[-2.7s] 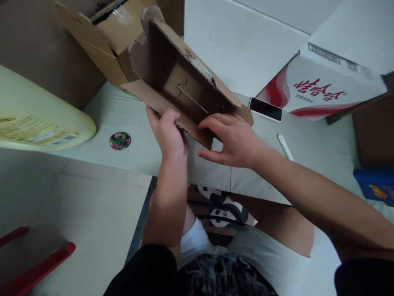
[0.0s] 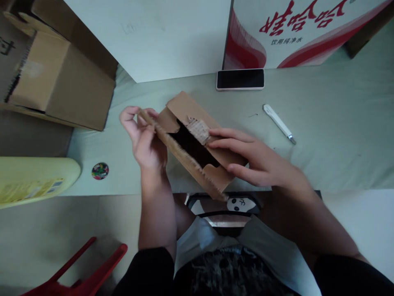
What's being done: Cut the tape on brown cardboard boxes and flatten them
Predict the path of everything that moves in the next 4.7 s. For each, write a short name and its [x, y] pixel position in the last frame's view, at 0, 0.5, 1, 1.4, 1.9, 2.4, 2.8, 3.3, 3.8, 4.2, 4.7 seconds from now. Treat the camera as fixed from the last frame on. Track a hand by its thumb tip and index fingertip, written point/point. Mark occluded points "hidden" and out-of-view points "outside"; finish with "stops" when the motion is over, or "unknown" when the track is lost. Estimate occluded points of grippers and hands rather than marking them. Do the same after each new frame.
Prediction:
small brown cardboard box: [192, 145] [196, 145] [196, 146] [195, 145] [196, 145] [197, 146] stops
left hand: [154, 123]/[136, 113] [169, 126]/[156, 105] [167, 124]/[170, 109] [170, 124]/[173, 110] [184, 131]/[174, 109] [184, 129]/[177, 110] [186, 130]/[181, 111] [186, 130]/[181, 110] [183, 128]/[180, 111] [174, 125]/[178, 110] [176, 124]/[179, 110]
right hand: [222, 171]/[206, 150] [221, 164]/[206, 151] [220, 162]/[206, 150] [214, 164]/[201, 145] [214, 160]/[201, 146] [210, 159]/[198, 138] [211, 159]/[204, 148] [210, 163]/[201, 141] [215, 160]/[208, 147] stops

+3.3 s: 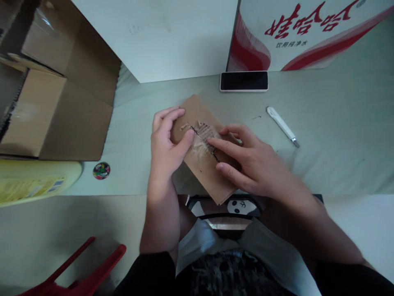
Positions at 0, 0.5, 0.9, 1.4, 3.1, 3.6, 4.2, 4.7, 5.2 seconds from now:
small brown cardboard box: [204, 148] [203, 148] [204, 148] [204, 148] [202, 105] [225, 96] [227, 117] [226, 119] [226, 120]
left hand: [190, 131]/[186, 111] [188, 129]/[185, 112] [179, 126]/[183, 110] [181, 124]/[183, 110] [146, 114]/[169, 120] [175, 124]/[189, 115] [183, 120]/[197, 122] [182, 119]/[195, 125] [183, 121]/[196, 126]
right hand: [215, 165]/[205, 142] [221, 162]/[213, 149] [222, 163]/[213, 149] [222, 164]/[213, 148] [258, 143]/[262, 88] [268, 126]/[270, 77] [263, 126]/[256, 97] [263, 125]/[250, 107] [265, 124]/[252, 106]

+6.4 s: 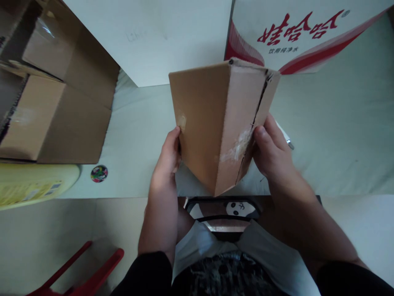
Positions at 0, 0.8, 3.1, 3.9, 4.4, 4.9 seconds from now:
small brown cardboard box: [220, 123] [220, 124] [235, 99] [225, 122] [209, 86] [225, 121]
left hand: [179, 124]/[190, 127] [179, 124]/[189, 129] [204, 163]/[187, 111] [191, 168]/[179, 121] [168, 123]/[187, 125] unknown

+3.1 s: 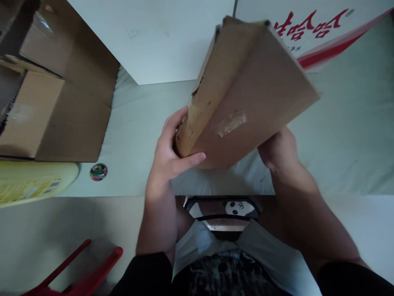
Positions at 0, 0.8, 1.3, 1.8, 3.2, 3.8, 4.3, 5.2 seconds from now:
small brown cardboard box: [239, 97] [228, 120] [212, 84] [228, 120] [242, 154] stops
white utility knife: [287, 135] [287, 135] [287, 135] [287, 135] [325, 140] [316, 148] [311, 152] [300, 165]
left hand: [205, 162]/[189, 109] [193, 167]/[182, 119] [169, 121]/[189, 124] unknown

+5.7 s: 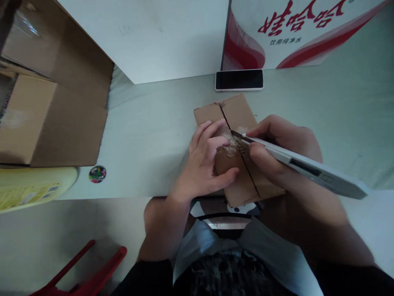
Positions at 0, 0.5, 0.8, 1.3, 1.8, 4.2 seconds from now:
small brown cardboard box: [238, 151] [238, 151] [238, 151] [239, 151] [238, 151] [207, 178]
white utility knife: [300, 164] [316, 164] [316, 165] [347, 153] [376, 142] [246, 123]
left hand: [241, 175]/[230, 144] [241, 175]/[230, 144] [240, 174]/[230, 144] [234, 165]/[229, 145] [233, 165]/[228, 145] [165, 154]/[166, 118]
right hand: [246, 145]/[248, 144] [250, 151]/[253, 155] [250, 155]/[254, 159] unknown

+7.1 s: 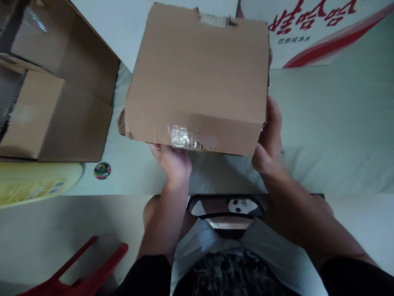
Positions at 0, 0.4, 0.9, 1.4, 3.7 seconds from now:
small brown cardboard box: [198, 82] [208, 89] [170, 83] [196, 94] [223, 101]
left hand: [168, 129]/[162, 128] [175, 134]/[168, 132] [138, 131]/[144, 125] [139, 136]/[148, 132] [170, 136]/[165, 135]

